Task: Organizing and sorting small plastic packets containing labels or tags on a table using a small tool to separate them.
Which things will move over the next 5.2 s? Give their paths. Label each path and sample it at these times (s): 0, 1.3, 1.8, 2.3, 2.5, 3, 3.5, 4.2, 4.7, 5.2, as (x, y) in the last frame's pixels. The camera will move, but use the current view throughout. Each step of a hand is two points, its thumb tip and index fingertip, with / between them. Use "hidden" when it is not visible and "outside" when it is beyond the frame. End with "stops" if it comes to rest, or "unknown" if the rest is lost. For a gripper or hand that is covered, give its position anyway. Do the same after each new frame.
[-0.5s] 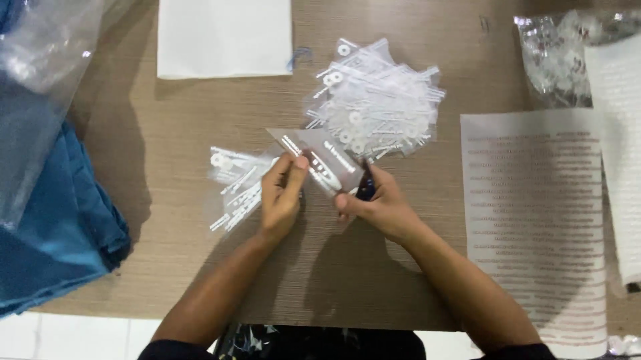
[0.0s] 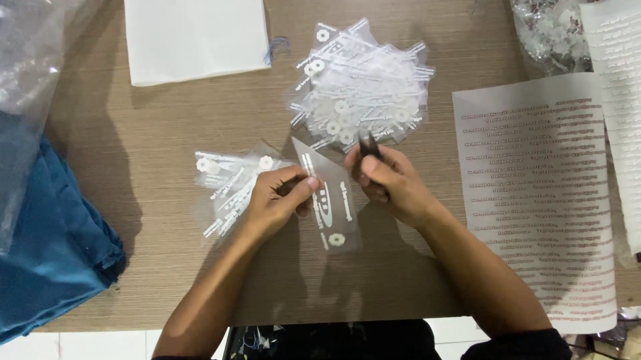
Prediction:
clear plastic label with white print: (327, 200) (315, 216) (313, 216) (311, 217) (313, 219) (315, 222) (316, 223) (316, 224) (315, 224) (311, 210)
small black snipping tool: (370, 150) (348, 180) (347, 180) (347, 182) (345, 183) (345, 183) (345, 183) (348, 182) (344, 181) (350, 182)
left hand: (315, 178)/(318, 186) (326, 183)/(328, 192) (327, 184)/(329, 192) (325, 182)/(329, 193) (325, 183)/(329, 194) (327, 185)/(329, 197) (328, 188)/(329, 200) (328, 188)/(330, 200) (328, 188)/(329, 199) (309, 164)/(315, 180)
right hand: (363, 155)/(346, 160) (342, 174)/(350, 198) (342, 176)/(353, 199) (342, 179)/(356, 200) (340, 180)/(356, 202) (338, 182)/(355, 202) (336, 182)/(352, 203) (334, 181)/(354, 203) (334, 180)/(355, 204) (329, 196)/(343, 199)

